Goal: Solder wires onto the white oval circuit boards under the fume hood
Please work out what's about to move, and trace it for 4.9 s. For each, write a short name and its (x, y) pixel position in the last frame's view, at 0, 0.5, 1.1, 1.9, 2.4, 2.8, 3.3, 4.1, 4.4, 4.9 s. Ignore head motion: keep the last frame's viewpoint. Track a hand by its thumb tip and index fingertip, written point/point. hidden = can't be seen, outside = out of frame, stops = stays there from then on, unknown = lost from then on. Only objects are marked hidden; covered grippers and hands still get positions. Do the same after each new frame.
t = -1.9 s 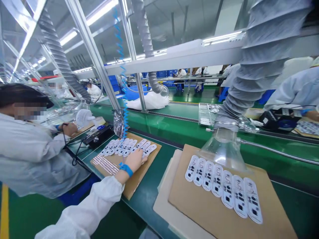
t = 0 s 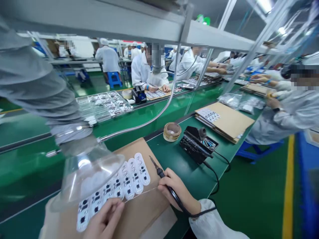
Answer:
black soldering iron: (168, 185) (173, 182) (177, 183) (179, 181) (177, 182) (177, 182) (177, 183) (176, 184) (175, 185) (171, 187)
thin solder wire: (141, 194) (144, 188) (125, 195) (125, 190) (126, 190) (125, 190) (125, 190) (124, 194) (125, 193) (116, 198)
right hand: (159, 182)/(160, 188) (165, 179)/(164, 184) (168, 180)/(170, 174) (169, 177)/(169, 179) (168, 178)/(168, 179) (167, 179)/(167, 179) (166, 180)/(166, 180) (168, 179)/(168, 183) (166, 180)/(166, 184) (164, 180)/(163, 183)

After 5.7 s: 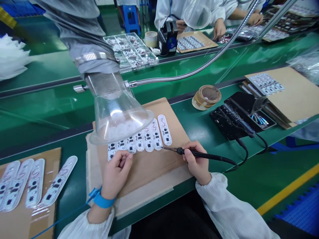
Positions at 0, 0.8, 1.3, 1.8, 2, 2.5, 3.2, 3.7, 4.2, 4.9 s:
black soldering iron: (195, 153) (193, 154) (192, 154) (193, 154) (185, 155) (185, 155) (184, 155) stops
right hand: (185, 147)/(183, 150) (183, 149)/(181, 151) (182, 149)/(180, 150) (182, 149)/(180, 150) (178, 149)/(175, 150) (176, 148)/(173, 151) (175, 149)/(173, 151) (175, 149)/(172, 152) (173, 150)/(171, 152) (173, 152)/(170, 152)

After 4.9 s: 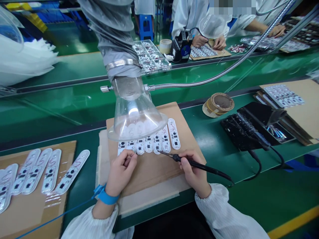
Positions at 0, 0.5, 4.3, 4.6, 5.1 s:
black soldering iron: (192, 163) (192, 163) (310, 120) stops
white face mask: hidden hidden (189, 193) (194, 206) (161, 211)
left hand: (134, 156)/(134, 160) (134, 156)/(134, 160) (121, 178)/(113, 192) (127, 192)/(114, 201) (122, 229)/(110, 232)
right hand: (182, 157)/(179, 157) (181, 157)/(178, 157) (254, 191)/(259, 208) (273, 188)/(248, 195) (160, 185)/(163, 178)

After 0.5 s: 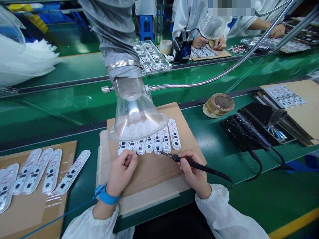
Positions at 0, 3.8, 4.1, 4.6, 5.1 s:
black soldering iron: (192, 163) (310, 120) stops
white face mask: hidden (190, 193) (194, 207) (162, 211) (163, 217)
left hand: (135, 156)/(134, 161) (121, 178)/(114, 192) (127, 192)/(115, 201) (123, 229)/(110, 232) (155, 189)/(153, 184)
right hand: (181, 157)/(178, 157) (254, 192)/(260, 208) (273, 189)/(249, 196) (160, 186)/(163, 179) (159, 182)/(167, 187)

